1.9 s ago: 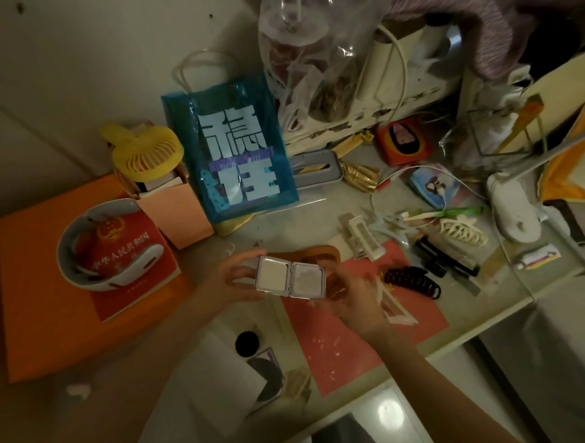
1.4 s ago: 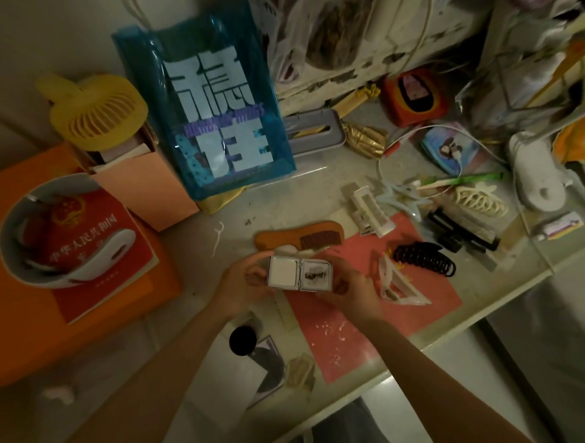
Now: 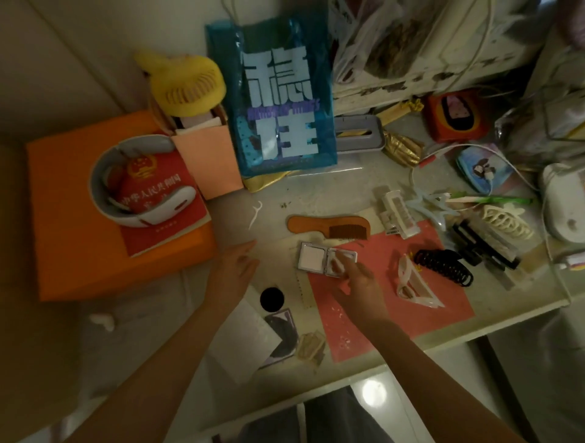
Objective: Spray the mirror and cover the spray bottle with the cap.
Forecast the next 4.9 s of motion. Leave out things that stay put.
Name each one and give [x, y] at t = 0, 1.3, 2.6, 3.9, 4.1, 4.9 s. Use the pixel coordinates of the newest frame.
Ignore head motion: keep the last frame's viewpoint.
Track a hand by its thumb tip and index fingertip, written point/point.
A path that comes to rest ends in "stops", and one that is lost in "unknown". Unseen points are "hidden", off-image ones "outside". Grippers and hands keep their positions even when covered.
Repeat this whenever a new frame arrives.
clear spray bottle with black nozzle: [272, 298] [218, 321] [172, 326] hidden hidden hidden
left hand: [256, 261]/[256, 242] [152, 378]/[122, 355] [46, 264]/[6, 226] unknown
right hand: [334, 287]/[334, 251] [207, 333]/[213, 306] [149, 325]/[145, 297] unknown

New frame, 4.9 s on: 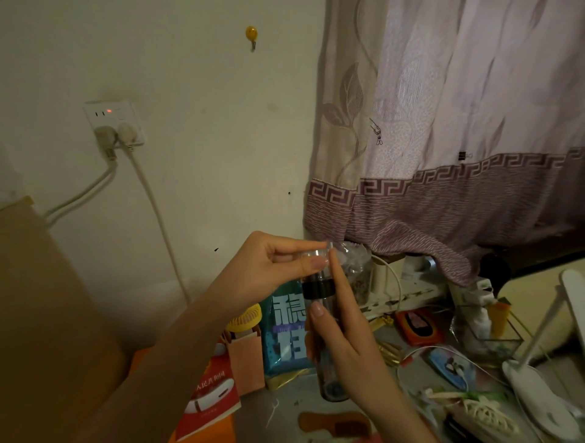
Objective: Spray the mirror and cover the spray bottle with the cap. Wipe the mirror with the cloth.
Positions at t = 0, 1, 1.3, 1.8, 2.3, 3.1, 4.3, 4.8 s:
clear spray bottle with black nozzle: [325, 331] [307, 351] [253, 392] outside outside outside outside outside
clear plastic bottle cap: [315, 264] [295, 293] [237, 350] outside outside outside outside outside
left hand: [323, 259]/[336, 243] [301, 289]/[307, 267] [243, 354]/[243, 326] outside outside outside outside outside
right hand: [311, 305]/[333, 247] [290, 330]/[314, 275] [247, 405]/[245, 375] outside outside outside outside outside

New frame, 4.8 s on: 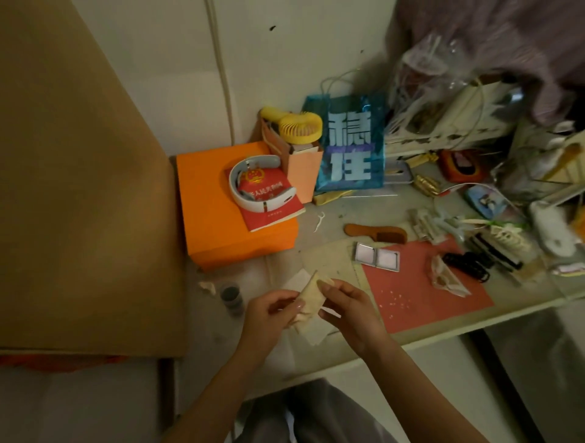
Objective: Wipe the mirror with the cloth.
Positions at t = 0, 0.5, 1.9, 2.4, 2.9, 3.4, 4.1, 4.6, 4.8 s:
square folding compact mirror: [377, 258] [377, 258] [382, 257] [385, 257] [392, 254] [410, 231] [509, 120] outside outside
beige wiping cloth: [310, 300] [394, 264] [435, 248] [440, 254] [450, 250] [483, 228] outside outside outside
left hand: [301, 303]/[302, 294] [369, 275]/[370, 268] [371, 270]/[359, 237] [377, 270]/[367, 243] [386, 268]/[378, 244] [405, 248]/[393, 221] [505, 139]/[470, 107] outside outside
right hand: [320, 284]/[318, 288] [386, 263]/[379, 263] [422, 254]/[421, 251] [428, 258]/[425, 256] [435, 253]/[431, 251] [457, 232]/[453, 231] [549, 126]/[529, 135] outside outside

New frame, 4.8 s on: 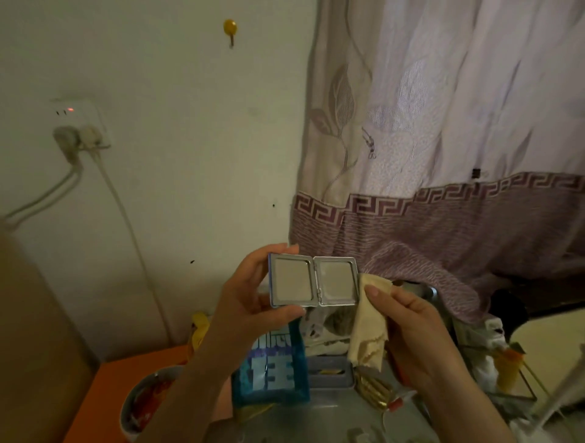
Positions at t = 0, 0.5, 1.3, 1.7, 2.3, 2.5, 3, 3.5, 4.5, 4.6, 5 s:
square folding compact mirror: [314, 280] [314, 243] [330, 240] [333, 239] [319, 242] [317, 239] [327, 246] [323, 249] [320, 255] [316, 254] [298, 247]
beige wiping cloth: [370, 321] [396, 235] [359, 233] [353, 230] [343, 252] [363, 231] [345, 235] [358, 241] [338, 251] [335, 249] [348, 237]
left hand: [302, 308]/[294, 251] [303, 282]/[283, 210] [319, 282]/[303, 208] [311, 268]/[306, 207] [315, 274]/[291, 207] [307, 274]/[294, 210] [312, 278]/[305, 215] [307, 289]/[296, 214] [313, 283]/[295, 225] [311, 288]/[291, 226] [290, 277]/[282, 220]
right hand: [366, 296]/[353, 294] [391, 207]/[384, 209] [357, 225]/[354, 213] [351, 225]/[343, 213] [346, 253]/[335, 256] [370, 224]/[348, 227] [343, 230]/[336, 224] [359, 233]/[347, 232] [339, 243]/[329, 236] [335, 242]/[325, 236] [357, 235]/[346, 228]

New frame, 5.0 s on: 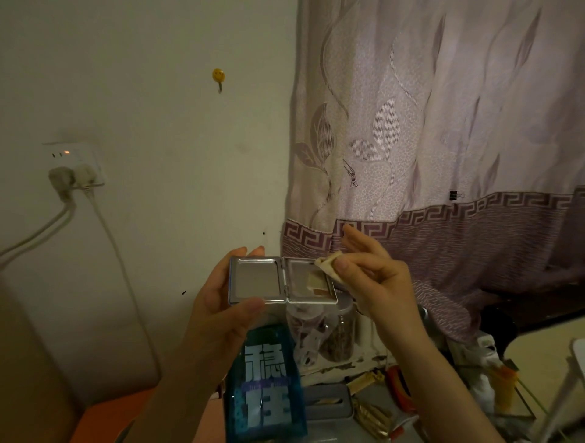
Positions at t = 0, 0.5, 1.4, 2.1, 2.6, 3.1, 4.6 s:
square folding compact mirror: [282, 279] [277, 284] [291, 300] [290, 321] [277, 303] [274, 299] [274, 297]
beige wiping cloth: [330, 267] [314, 291] [315, 277] [278, 288] [263, 295] [285, 307] [282, 309]
left hand: [275, 309]/[267, 254] [266, 314]/[259, 263] [273, 314]/[265, 256] [280, 313]/[276, 265] [277, 314]/[277, 263] [269, 314]/[266, 263] [273, 313]/[269, 269]
right hand: [338, 264]/[327, 258] [318, 290]/[309, 286] [316, 270]/[306, 264] [276, 281]/[266, 274] [267, 299]/[258, 291] [291, 309]/[278, 300] [291, 308]/[284, 286]

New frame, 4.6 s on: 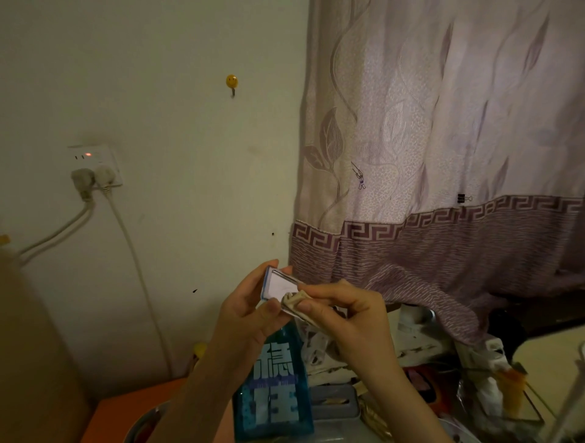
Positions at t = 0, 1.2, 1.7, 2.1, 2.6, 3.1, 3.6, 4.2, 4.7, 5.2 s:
square folding compact mirror: [287, 291] [305, 329] [308, 337] [307, 348] [297, 352] [302, 354] [308, 358] [324, 373] [326, 373] [328, 360]
beige wiping cloth: [295, 302] [360, 355] [360, 385] [360, 389] [357, 389] [362, 404] [368, 409] [374, 413] [377, 416] [375, 410]
left hand: [288, 305]/[281, 267] [278, 312]/[289, 284] [279, 314]/[289, 298] [281, 323]/[291, 307] [272, 326]/[283, 317] [279, 330]/[289, 318] [286, 317]/[303, 331] [314, 359]/[323, 350] [326, 403]/[330, 353] [328, 383]/[314, 330]
right hand: [304, 301]/[296, 282] [340, 325]/[330, 322] [335, 341]/[330, 339] [332, 350]/[332, 356] [335, 367]/[323, 347] [333, 374]/[321, 367] [338, 378]/[329, 369] [349, 377]/[334, 368] [352, 375]/[337, 373] [351, 369]/[336, 357]

